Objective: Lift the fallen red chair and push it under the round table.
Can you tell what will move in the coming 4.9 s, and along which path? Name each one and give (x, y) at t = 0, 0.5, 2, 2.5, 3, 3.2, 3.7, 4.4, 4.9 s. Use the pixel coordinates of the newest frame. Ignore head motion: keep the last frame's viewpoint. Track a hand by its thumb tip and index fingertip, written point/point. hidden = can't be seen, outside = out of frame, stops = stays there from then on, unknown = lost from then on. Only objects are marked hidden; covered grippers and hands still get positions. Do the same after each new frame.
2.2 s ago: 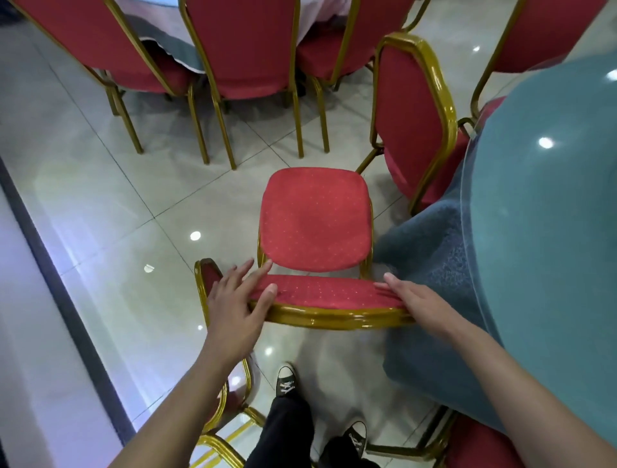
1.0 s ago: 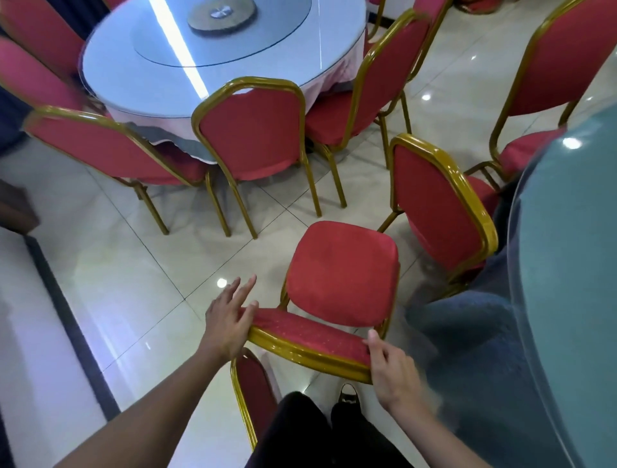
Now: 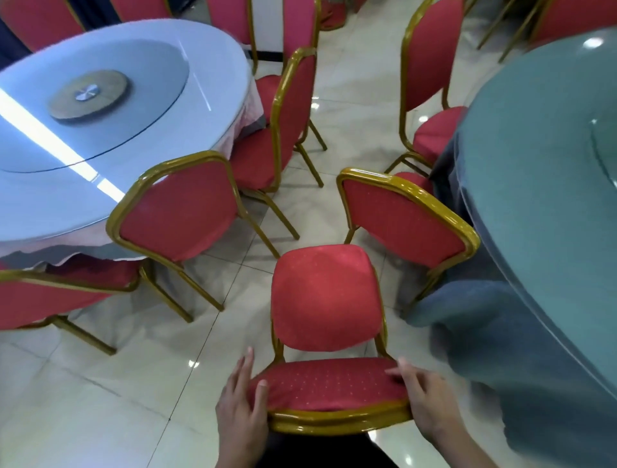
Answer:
red chair with gold frame: (328, 333) (294, 318) (155, 310) (297, 264) stops
left hand: (262, 378)/(253, 345) (211, 332)/(212, 304) (113, 306)/(148, 286) outside/(135, 465) outside outside outside outside outside
right hand: (400, 355)/(382, 377) (341, 342)/(325, 367) (175, 363)/(231, 353) outside outside outside outside outside outside

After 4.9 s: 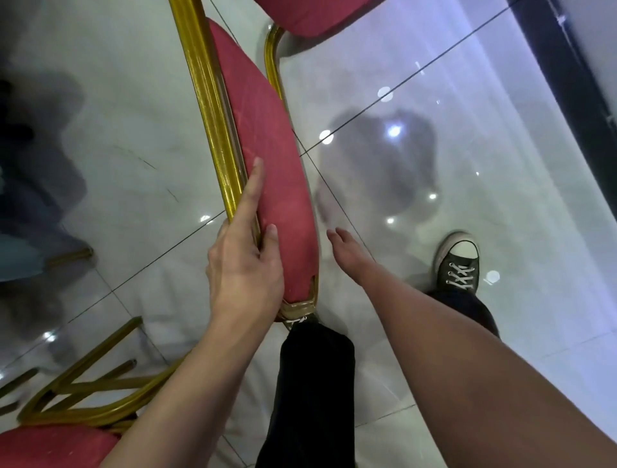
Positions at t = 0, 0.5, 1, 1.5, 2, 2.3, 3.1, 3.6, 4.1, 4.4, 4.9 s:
red chair with gold frame: (270, 106) (255, 105) (222, 142) (196, 105) (144, 12) (6, 10) hidden outside outside outside outside
left hand: (274, 222)/(258, 151) (238, 204)/(207, 108) unknown
right hand: (329, 229)/(336, 228) (306, 203)/(295, 223) (326, 252)/(328, 284) (423, 286)/(440, 324) unknown

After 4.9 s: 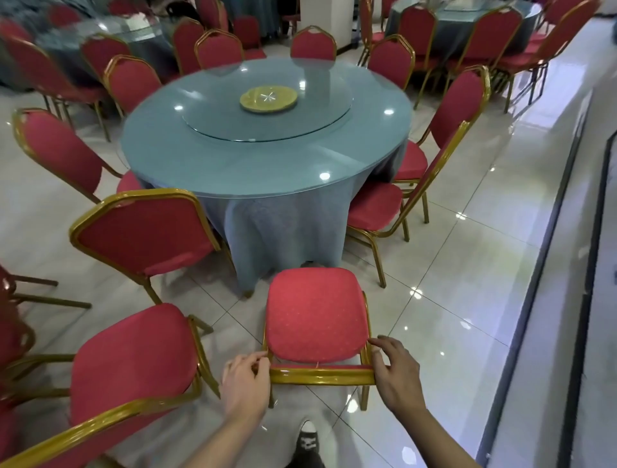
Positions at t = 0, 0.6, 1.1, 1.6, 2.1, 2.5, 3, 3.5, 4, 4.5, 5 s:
red chair with gold frame: (317, 333) (324, 305) (322, 284) (315, 267) (311, 257) stops
red chair with gold frame: (149, 239) (149, 239) (149, 239) (149, 239) (149, 239) (149, 239) (149, 239) (149, 239) (149, 239) (163, 232) (162, 240)
left hand: (262, 355)/(266, 349) (298, 292)/(295, 282) (303, 251)/(300, 251) (291, 221)/(289, 223) (285, 212)/(280, 212) (292, 219)/(283, 214) (256, 206)/(247, 200) (199, 204)/(192, 199) (106, 205)/(102, 201) (88, 192)/(83, 187) (99, 192)/(98, 193)
right hand: (376, 344)/(368, 340) (399, 267)/(383, 281) (393, 226)/(378, 245) (378, 205)/(365, 211) (367, 197)/(365, 195) (371, 204)/(369, 199) (343, 182)/(344, 177) (269, 175)/(270, 166) (199, 177)/(204, 168) (168, 171)/(173, 166) (162, 180)/(163, 185)

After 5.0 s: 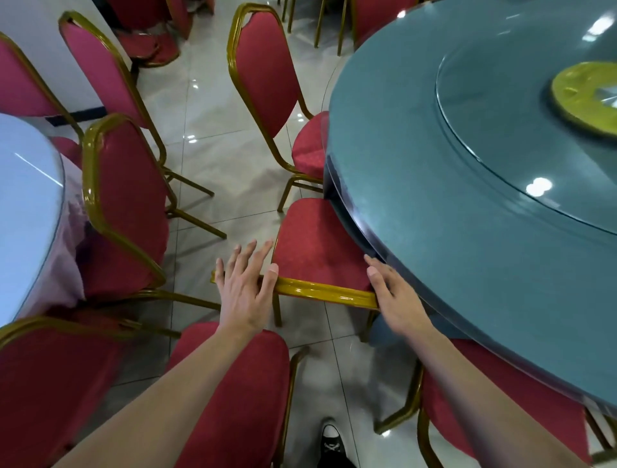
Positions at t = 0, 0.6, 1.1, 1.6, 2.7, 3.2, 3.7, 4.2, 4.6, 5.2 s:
red chair with gold frame: (236, 405) (236, 405) (236, 405) (236, 405) (236, 405) (236, 405) (236, 405) (236, 405) (236, 405) (213, 408)
red chair with gold frame: (313, 265) (309, 268) (296, 234) (289, 227) (271, 221) stops
left hand: (269, 263)/(269, 240) (238, 243)/(248, 222) (210, 167)/(214, 144) (218, 169)/(186, 137) (184, 153)/(161, 124) (162, 212)/(156, 186) (64, 343)/(64, 304) outside outside outside
right hand: (370, 268)/(363, 257) (316, 295)/(323, 273) (257, 237)/(281, 213) (223, 207)/(248, 189) (160, 196)/(188, 174) (197, 229)/(223, 202) (178, 305)/(207, 261) outside/(131, 425) outside outside

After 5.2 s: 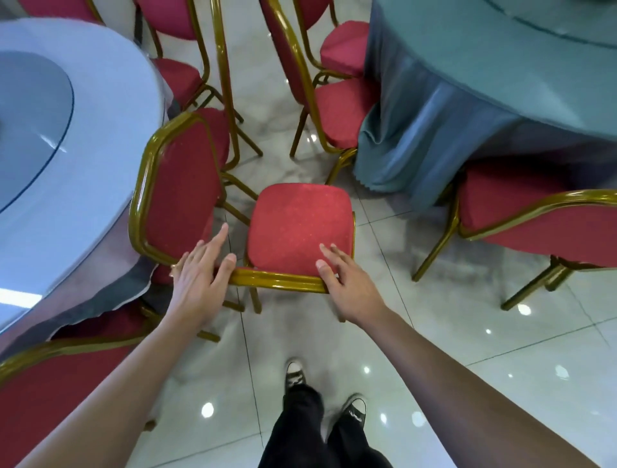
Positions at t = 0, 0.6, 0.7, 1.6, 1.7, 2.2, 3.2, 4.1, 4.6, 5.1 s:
red chair with gold frame: (294, 251) (312, 269) (323, 270) (365, 226) (372, 216) (389, 194) (395, 169) (389, 172) stops
left hand: (227, 254)/(226, 226) (240, 270)/(251, 252) (249, 267)/(261, 249) (344, 178)/(347, 173) (356, 162)/(357, 161) (380, 122)/(381, 124) (384, 78)/(386, 81) outside outside outside
right hand: (318, 261)/(321, 246) (333, 312)/(327, 302) (340, 319)/(333, 309) (421, 229)/(419, 221) (430, 215)/(427, 208) (455, 163)/(447, 165) (444, 126)/(445, 126) (422, 34)/(437, 30) outside outside

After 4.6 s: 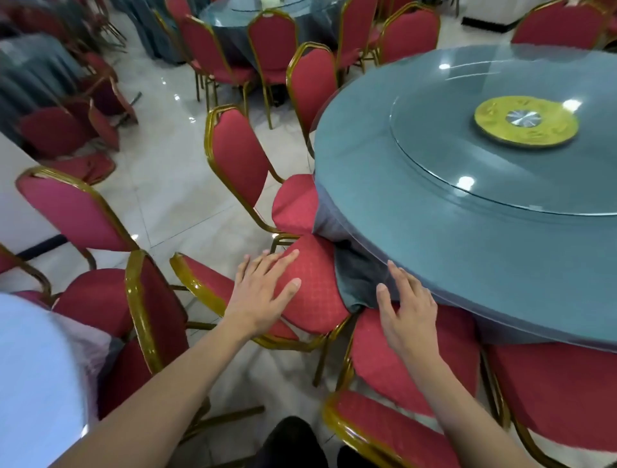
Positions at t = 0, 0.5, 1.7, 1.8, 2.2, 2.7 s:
red chair with gold frame: (289, 299) (289, 299) (277, 285) stops
left hand: (293, 276)/(293, 249) (230, 239)/(236, 225) (194, 229)/(213, 222) (196, 224)/(215, 217) (195, 223)/(213, 216) (196, 239)/(215, 230)
right hand: (379, 286)/(389, 263) (290, 273)/(300, 250) (215, 288)/(233, 272) (218, 281)/(236, 268) (211, 276)/(233, 264) (213, 291)/(236, 271)

